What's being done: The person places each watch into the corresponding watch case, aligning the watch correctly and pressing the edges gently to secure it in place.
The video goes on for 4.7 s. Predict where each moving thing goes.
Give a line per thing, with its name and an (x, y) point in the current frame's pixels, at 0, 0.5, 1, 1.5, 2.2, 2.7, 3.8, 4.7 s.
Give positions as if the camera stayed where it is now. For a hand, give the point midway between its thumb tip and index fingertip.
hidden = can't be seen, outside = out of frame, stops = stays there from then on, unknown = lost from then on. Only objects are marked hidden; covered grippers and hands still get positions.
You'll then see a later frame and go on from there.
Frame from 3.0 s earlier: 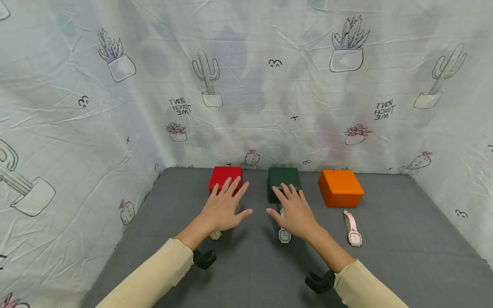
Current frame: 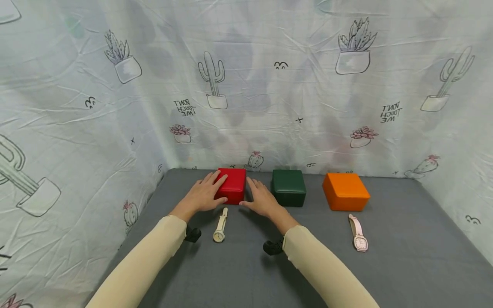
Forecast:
left hand: (222, 189) (224, 187) (225, 186) (226, 185) (224, 186) (224, 187) (226, 200) (223, 206)
right hand: (240, 191) (237, 188) (232, 186) (231, 185) stops

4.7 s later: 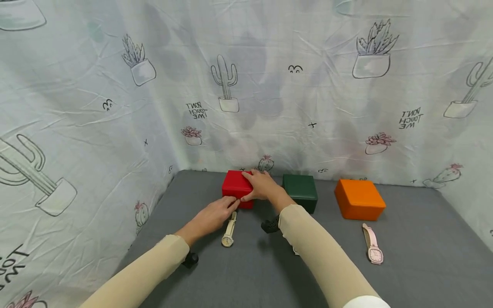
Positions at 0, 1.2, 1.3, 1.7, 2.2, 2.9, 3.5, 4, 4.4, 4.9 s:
white watch cushion: hidden (240, 190) (240, 190) (240, 190) (240, 190) (241, 191) (241, 190) (236, 191) (231, 197) (226, 201)
left hand: (232, 210) (234, 210) (233, 210) (233, 211) (235, 203) (238, 195) (239, 191) (234, 192) (229, 201) (224, 204)
right hand: (240, 186) (242, 172) (244, 169) (248, 174) (246, 193) (243, 197) (242, 196) (243, 197) (238, 210) (226, 238)

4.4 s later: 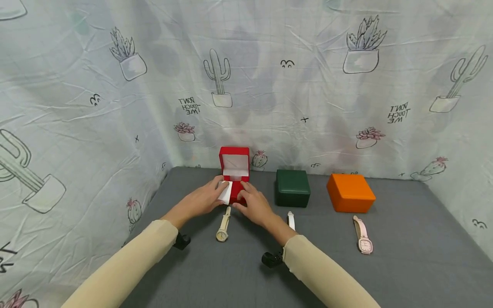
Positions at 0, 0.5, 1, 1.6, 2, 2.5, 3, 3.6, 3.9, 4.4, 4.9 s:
cream watch with round gold face: (222, 233) (222, 233) (221, 231) (234, 212) (244, 203) (250, 195) (254, 191) (257, 190) (260, 191) (262, 191) (262, 194)
white watch cushion: (225, 192) (220, 197) (219, 198) (223, 193) (231, 192) (242, 191) (247, 190) (251, 190) (253, 190) (255, 190) (256, 193)
left hand: (223, 196) (218, 199) (218, 200) (222, 196) (230, 196) (242, 194) (246, 192) (249, 192) (250, 190) stops
right hand: (233, 205) (220, 233) (217, 229) (230, 211) (242, 200) (252, 189) (254, 184) (257, 182) (261, 182) (262, 184) (263, 187)

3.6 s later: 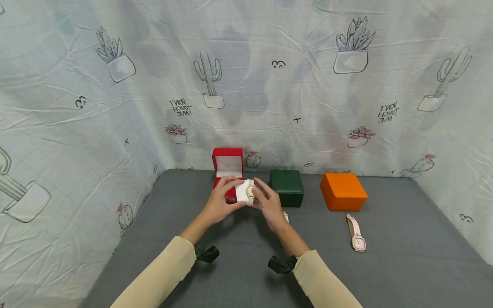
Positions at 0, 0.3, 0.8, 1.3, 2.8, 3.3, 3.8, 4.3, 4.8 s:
cream watch with round gold face: (250, 192) (253, 192) (255, 192) (256, 195) (255, 196) (254, 197) (245, 195) (230, 184) (226, 184)
white watch cushion: (244, 192) (246, 191) (248, 191) (249, 194) (252, 196) (254, 197) (246, 196) (231, 187) (226, 186)
left hand: (242, 194) (243, 191) (245, 189) (246, 193) (246, 197) (249, 198) (240, 196) (226, 186) (221, 184)
right hand: (251, 183) (254, 183) (256, 185) (256, 188) (254, 197) (251, 198) (251, 193) (236, 194) (236, 194)

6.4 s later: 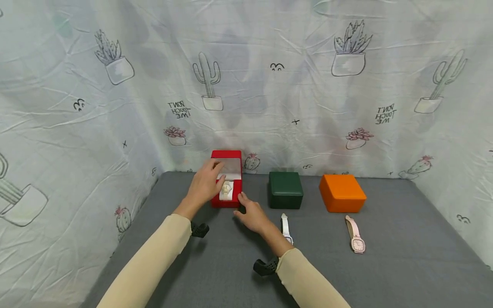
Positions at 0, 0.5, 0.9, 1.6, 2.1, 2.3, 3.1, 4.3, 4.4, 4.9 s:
left hand: (223, 171) (224, 164) (225, 162) (226, 165) (225, 168) (225, 171) (224, 186) (233, 190) (237, 190) (255, 188)

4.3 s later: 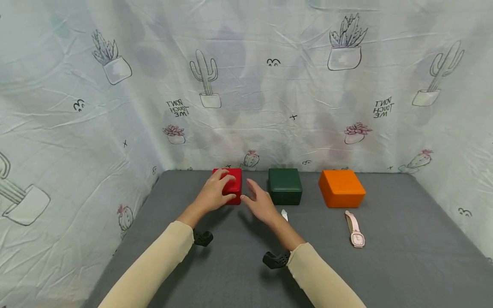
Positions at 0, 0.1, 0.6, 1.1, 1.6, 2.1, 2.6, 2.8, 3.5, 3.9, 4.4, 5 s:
left hand: (232, 188) (236, 188) (254, 186) (268, 189) (278, 190) (281, 191) (282, 190) (282, 190) (282, 187) (283, 186) (283, 186) (284, 180)
right hand: (241, 188) (243, 186) (262, 179) (281, 179) (289, 185) (290, 185) (291, 185) (292, 186) (292, 185) (292, 187) (297, 186) (298, 185)

